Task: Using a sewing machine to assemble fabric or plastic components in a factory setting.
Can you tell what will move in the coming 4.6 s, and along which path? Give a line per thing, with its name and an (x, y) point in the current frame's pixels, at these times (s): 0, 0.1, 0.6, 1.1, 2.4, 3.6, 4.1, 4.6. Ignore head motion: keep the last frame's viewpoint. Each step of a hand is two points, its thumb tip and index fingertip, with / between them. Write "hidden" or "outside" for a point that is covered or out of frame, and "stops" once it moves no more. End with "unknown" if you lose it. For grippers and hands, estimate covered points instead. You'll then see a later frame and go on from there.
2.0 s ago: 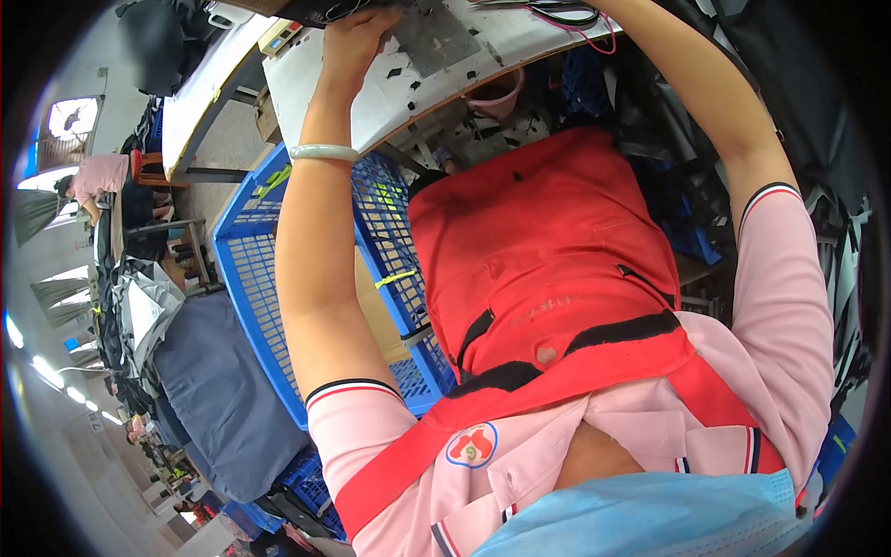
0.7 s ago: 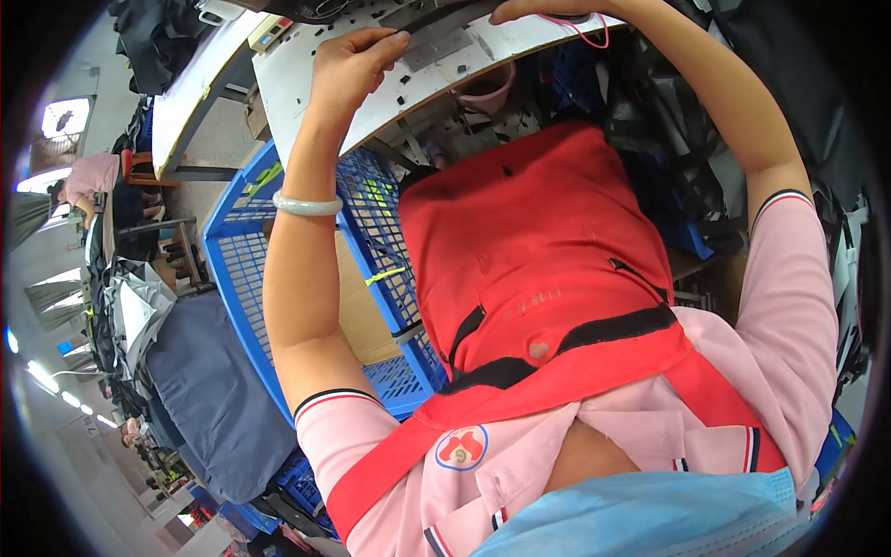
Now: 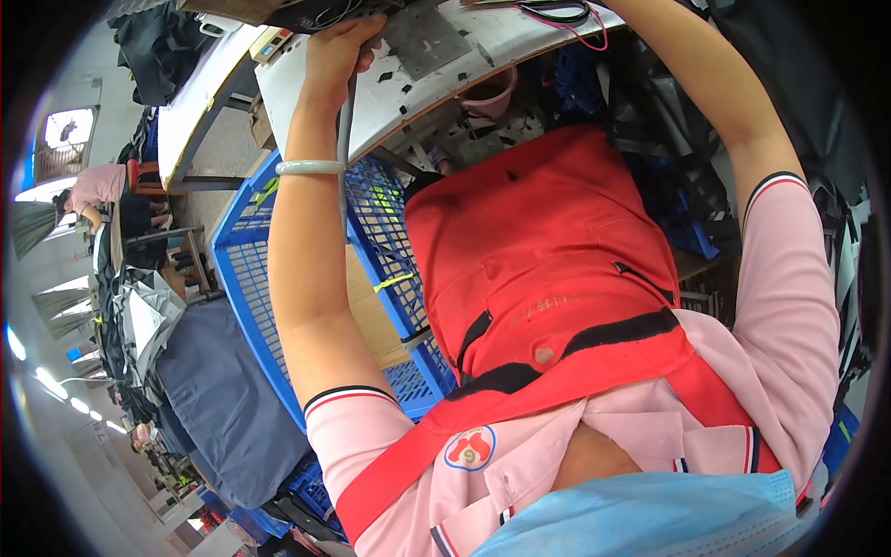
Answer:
long gray and black strap: (347, 118) (345, 125) (398, 199) (437, 60) (401, 158) (332, 173) (331, 166) (332, 152)
bundle of cut gray straps: hidden hidden (556, 72) (613, 54) (468, 130) (595, 31) stops
left hand: (378, 21)/(384, 25) (362, 23)/(372, 30) (454, 34)/(456, 45) (411, 76)/(410, 75) (433, 56)/(431, 59) (374, 43)/(373, 44) (366, 35)/(368, 35) (358, 30)/(363, 31)
right hand: (472, 2)/outside outside (439, 146)/(424, 140) (514, 44)/(493, 6) (477, 107)/(453, 99) outside outside outside

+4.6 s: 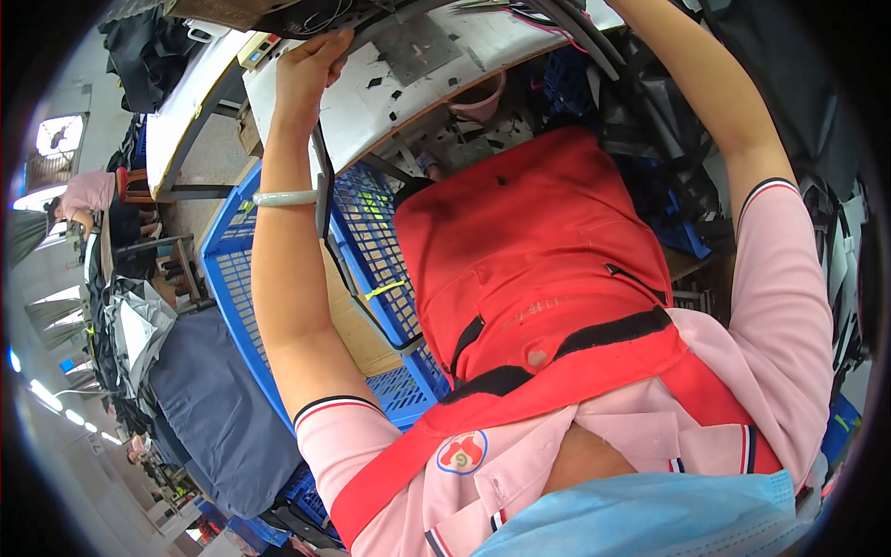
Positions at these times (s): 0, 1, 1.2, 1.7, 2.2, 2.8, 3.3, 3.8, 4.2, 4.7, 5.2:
long gray and black strap: (322, 160) (303, 196) (308, 197) (440, 237) (523, 227) (516, 233) (476, 222) (441, 80) (423, 27) (413, 16) (367, 236)
left hand: (348, 35)/(353, 37) (338, 108)/(329, 108) (337, 117)/(329, 114) (548, 204)/(547, 192) (502, 234)/(501, 237) (514, 250)/(518, 268) (453, 224)/(457, 237) (421, 93)/(410, 88) (401, 39)/(399, 43) (395, 27)/(395, 30) (379, 20)/(385, 20)
right hand: outside (683, 341)/(689, 324) (641, 267)/(645, 262) (485, 223)/(476, 206) (537, 223)/(544, 240) (525, 215)/(523, 203) (505, 228)/(496, 209) (490, 82)/(474, 58) (467, 31)/(457, 12) (456, 19)/outside (442, 9)/outside

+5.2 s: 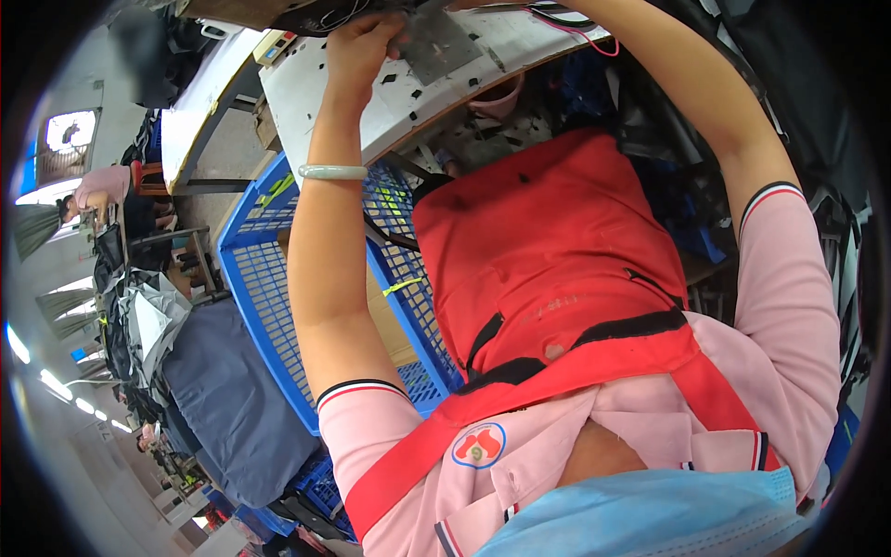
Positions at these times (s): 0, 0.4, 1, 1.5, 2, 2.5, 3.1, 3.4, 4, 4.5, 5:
long gray and black strap: (386, 235) (429, 186) (435, 136) (381, 146) (377, 136) (385, 146) (428, 220) (446, 181) (411, 147) (379, 135) (374, 137)
bundle of cut gray straps: hidden (508, 91) (488, 60) (459, 12) hidden hidden (517, 107) (507, 116) (509, 35) (599, 24) (587, 16)
left hand: (398, 19)/(404, 19) (449, 54)/(447, 61) (451, 110)/(458, 110) (420, 40)/(425, 40) (401, 29)/(405, 23) (403, 16)/(412, 13) (467, 31)/(472, 46) (459, 136)/(471, 156) (435, 97)/(445, 104) (416, 32)/(416, 33) (382, 24)/(390, 29)
right hand: (461, 9)/outside (468, 170)/(462, 164) (485, 104)/(485, 66) (483, 45)/outside (468, 27)/outside (465, 16)/outside (467, 172)/(460, 166) (515, 130)/(493, 104) (515, 78)/(502, 30) (484, 19)/outside (467, 4)/outside

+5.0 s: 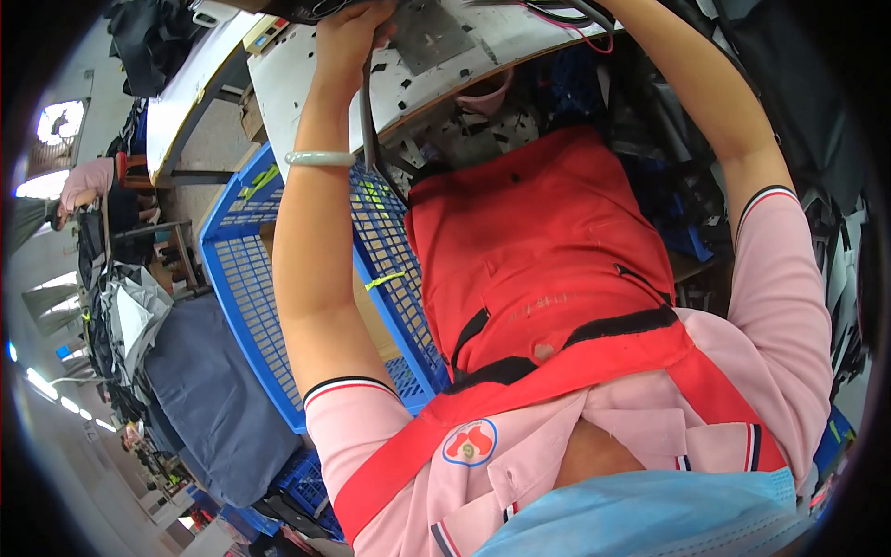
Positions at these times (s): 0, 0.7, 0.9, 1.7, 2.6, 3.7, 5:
long gray and black strap: (368, 118) (419, 195) (475, 151) (442, 195) (372, 135) (375, 109) (400, 146)
bundle of cut gray straps: (592, 13) (533, 89) (568, 127) (532, 161) (504, 2) outside (528, 63)
left hand: (384, 7)/(392, 12) (443, 93)/(443, 87) (457, 171)/(456, 160) (480, 122)/(496, 132) (431, 33)/(431, 32) (412, 6)/(415, 7) (401, 84)/(403, 83)
right hand: outside (473, 145)/(447, 126) (506, 139)/(497, 114) (509, 193)/(498, 162) (516, 28)/(509, 1) (496, 6)/outside (529, 90)/(527, 47)

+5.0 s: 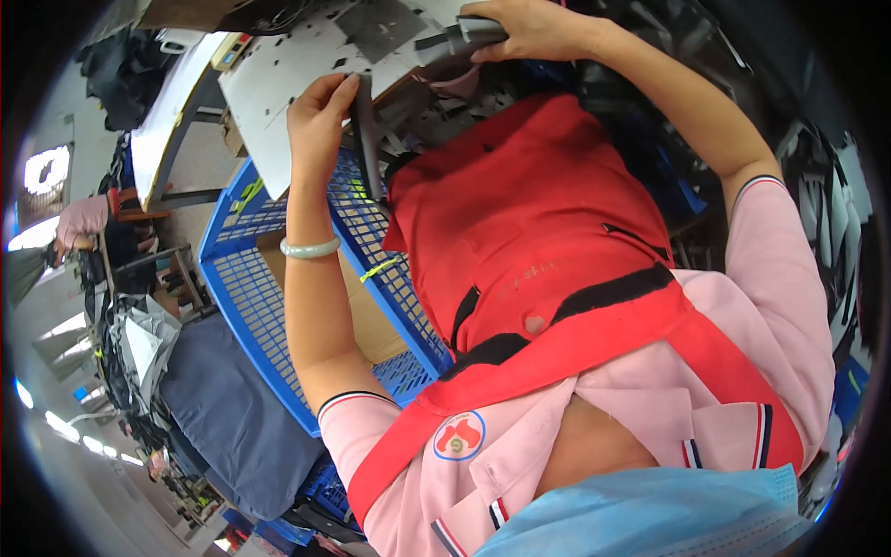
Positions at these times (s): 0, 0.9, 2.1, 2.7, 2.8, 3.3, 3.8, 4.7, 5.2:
long gray and black strap: (366, 139) (460, 154) (431, 127) (516, 199) (501, 165) (490, 155) (405, 42) (357, 206) (410, 63)
left hand: (355, 80)/(360, 79) (453, 145)/(458, 149) (490, 199)/(498, 201) (481, 225)/(496, 208) (467, 198)/(482, 186) (453, 189)/(460, 173) (379, 63)/(385, 66) (351, 8)/(355, 12) (401, 40)/(397, 44)
right hand: (479, 60)/(472, 21) (568, 191)/(557, 149) (509, 182)/(460, 160) (507, 199)/(502, 175) (503, 176)/(502, 151) (516, 144)/(498, 123) (441, 42)/(433, 15) outside (434, 132)/(414, 129)

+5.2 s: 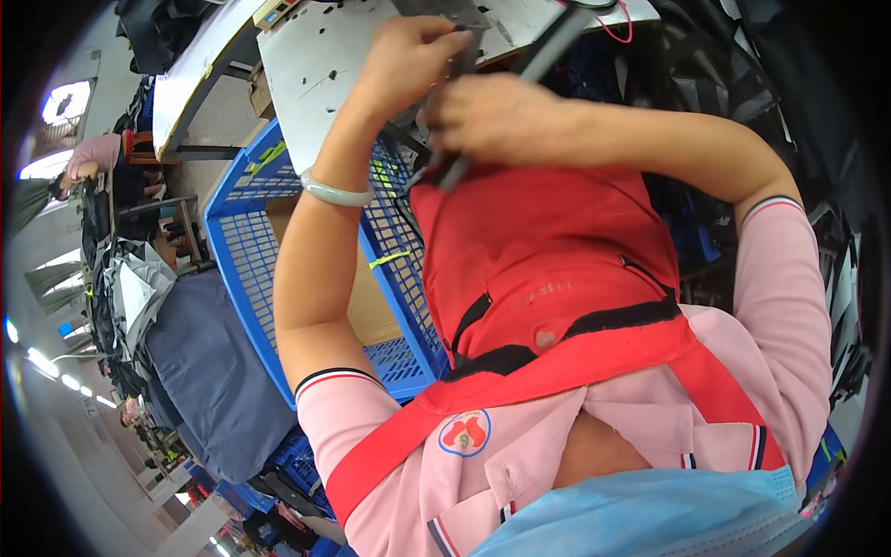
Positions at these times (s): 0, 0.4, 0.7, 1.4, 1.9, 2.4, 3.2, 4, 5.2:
long gray and black strap: (464, 63) (444, 145) (380, 187) (379, 180) (406, 96) (434, 141) (374, 185) (346, 144) (379, 205)
bundle of cut gray straps: (536, 63) (497, 46) (507, 12) (579, 7) (623, 9) (547, 33) (585, 5) hidden (613, 21)
left hand: (460, 38)/(453, 40) (460, 104)/(469, 115) (430, 60)/(427, 62) (398, 0)/(394, 4) (391, 19)/(385, 29) (421, 105)/(428, 126) (406, 9)/(402, 15) (376, 11)/(376, 12) (416, 7)/(411, 7)
right hand: (474, 138)/(454, 131) (508, 70)/(504, 47) (506, 52)/(515, 5) outside (471, 60)/(453, 30) (479, 124)/(456, 87) (481, 7)/outside (489, 10)/outside outside

